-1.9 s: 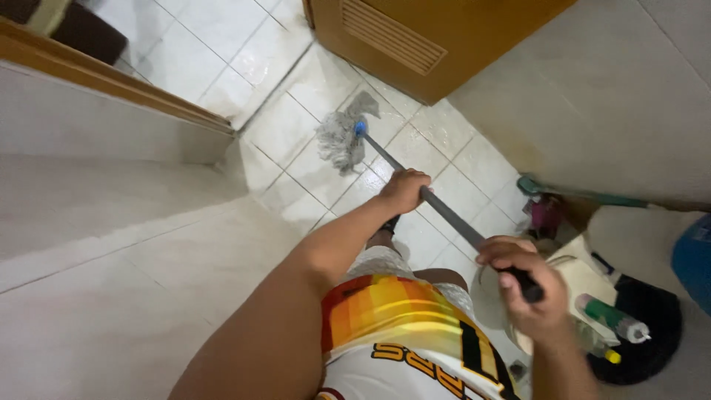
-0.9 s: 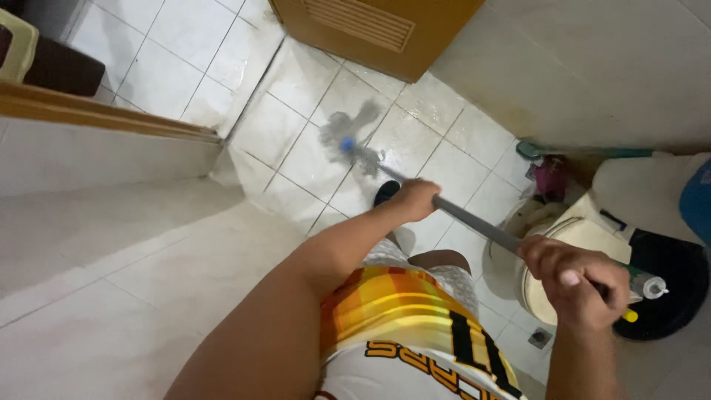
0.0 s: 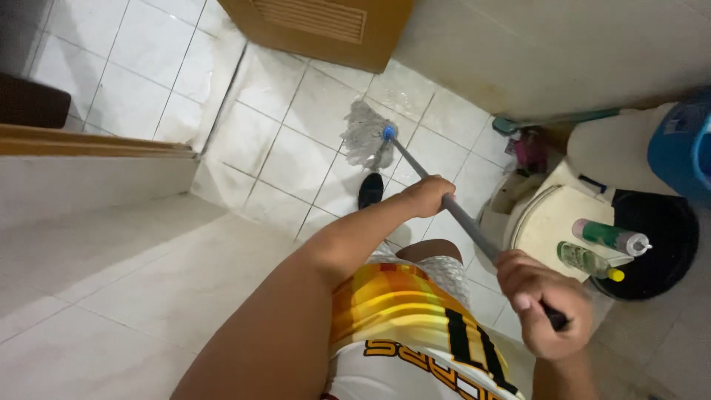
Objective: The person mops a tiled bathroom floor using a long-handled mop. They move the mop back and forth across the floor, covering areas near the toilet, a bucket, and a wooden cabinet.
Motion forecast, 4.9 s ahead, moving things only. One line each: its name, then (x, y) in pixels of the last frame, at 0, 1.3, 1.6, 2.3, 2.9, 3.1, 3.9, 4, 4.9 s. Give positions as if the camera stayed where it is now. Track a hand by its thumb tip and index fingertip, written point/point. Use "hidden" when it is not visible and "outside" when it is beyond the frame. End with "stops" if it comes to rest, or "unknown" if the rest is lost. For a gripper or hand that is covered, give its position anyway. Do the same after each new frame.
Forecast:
gray long-handled string mop: (449, 202) (426, 197) (422, 190) (414, 195) (439, 197) (410, 192) (470, 220) (451, 207) (579, 248)
left hand: (448, 202)/(446, 200) (459, 230)/(459, 227) (415, 193)/(418, 189) (411, 198)/(411, 196) (429, 201)/(433, 196) (403, 196)/(403, 193) (445, 218)/(446, 214) (428, 205)/(424, 202) (558, 251)/(558, 247)
right hand: (526, 294)/(523, 300) (695, 354)/(682, 356) (548, 278)/(537, 285) (539, 254)/(534, 260) (556, 276)/(554, 283) (535, 237)/(531, 249) (607, 287)/(599, 302) (577, 266)/(569, 274) (691, 376)/(674, 384)

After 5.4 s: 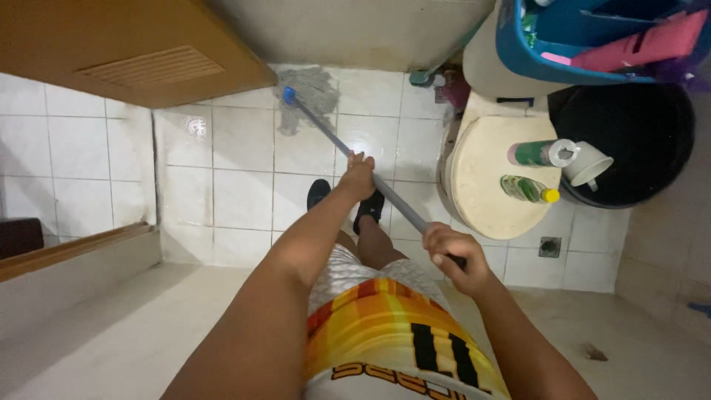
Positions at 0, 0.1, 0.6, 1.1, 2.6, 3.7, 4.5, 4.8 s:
gray long-handled string mop: (375, 180) (386, 182) (428, 194) (424, 173) (432, 177) (418, 182) (441, 173) (411, 175)
left hand: (375, 185)/(374, 167) (382, 184)/(383, 164) (424, 194)/(429, 186) (424, 158)/(426, 155) (450, 170)/(445, 166) (426, 168)/(430, 160) (447, 177)/(447, 171) (417, 161)/(421, 160)
right hand: (438, 257)/(444, 265) (453, 263)/(456, 271) (482, 308)/(492, 318) (486, 301)/(507, 313) (486, 360)/(506, 361) (471, 345)/(493, 358) (553, 360)/(562, 367) (441, 303)/(465, 315)

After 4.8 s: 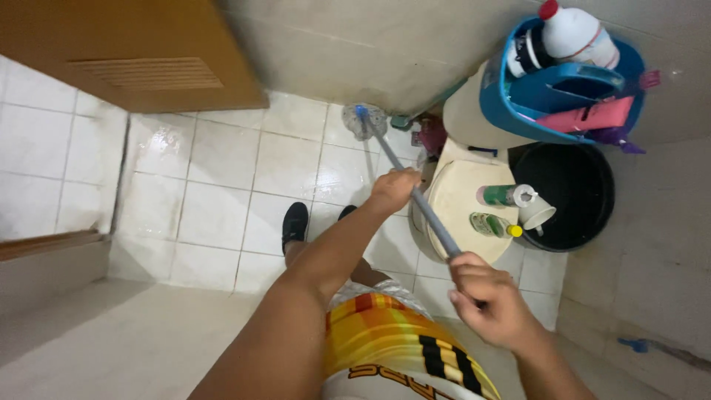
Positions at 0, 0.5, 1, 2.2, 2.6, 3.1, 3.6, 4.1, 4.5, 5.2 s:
gray long-handled string mop: (416, 193) (414, 196) (425, 195) (425, 152) (434, 155) (409, 140) (382, 163) (356, 149) (349, 142) (339, 136)
left hand: (411, 185)/(414, 186) (411, 191)/(414, 189) (429, 193)/(429, 192) (428, 163)/(425, 163) (422, 178)/(428, 167) (390, 168)/(390, 164) (374, 169)/(378, 168) (348, 172)/(347, 167) (345, 166)/(343, 161) (333, 156)/(331, 152)
right hand: (454, 298)/(474, 308) (454, 308)/(477, 315) (476, 330)/(490, 336) (516, 213)/(510, 208) (514, 237)/(520, 238) (504, 206)/(478, 219) outside/(393, 398) (319, 319)/(297, 334) (347, 257)/(332, 252) (313, 298)/(295, 308)

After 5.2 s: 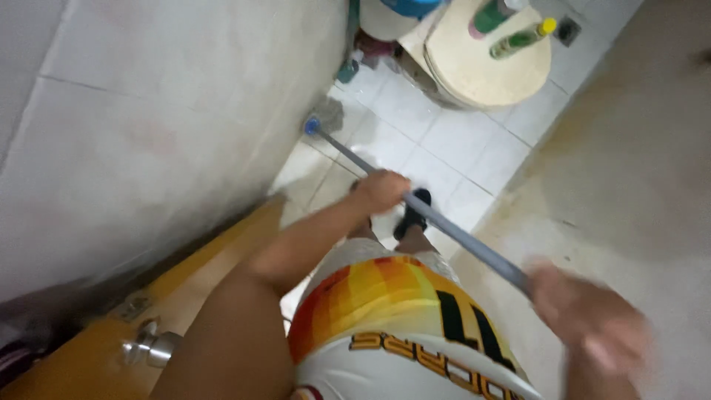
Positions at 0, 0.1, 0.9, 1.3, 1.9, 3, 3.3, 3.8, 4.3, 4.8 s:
gray long-handled string mop: (410, 199) (423, 209) (410, 197) (421, 215) (428, 221) (415, 195) (414, 191) (436, 205) (432, 191) (422, 170)
left hand: (408, 196)/(402, 195) (413, 209)/(411, 204) (404, 195)/(399, 195) (414, 216)/(410, 212) (413, 223)/(409, 219) (407, 195)/(405, 193) (408, 189)/(402, 186) (422, 202)/(419, 195) (419, 193)/(417, 186) (412, 175)/(409, 171)
right hand: (596, 340)/(586, 346) (612, 365)/(617, 372) (559, 306)/(551, 311) (559, 312)/(548, 315) (624, 337)/(598, 336) (538, 312)/(529, 314) (522, 313)/(517, 315) (550, 317)/(532, 316) (553, 315)/(542, 315) (566, 307)/(548, 309)

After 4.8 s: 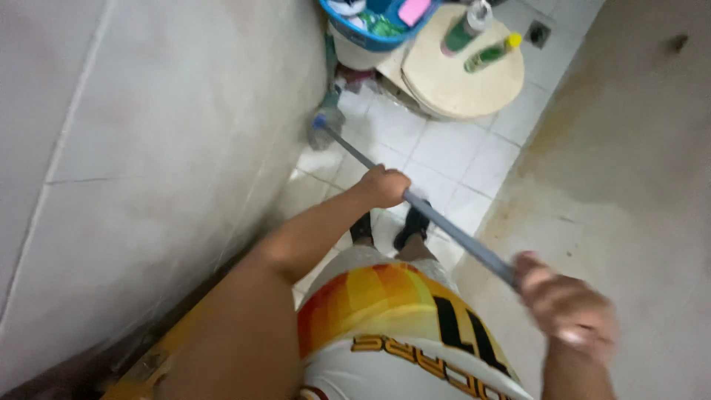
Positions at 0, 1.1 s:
gray long-handled string mop: (410, 198) (401, 214)
left hand: (403, 199)/(400, 195) (396, 210)/(390, 211)
right hand: (557, 325)/(543, 327) (544, 315)/(535, 318)

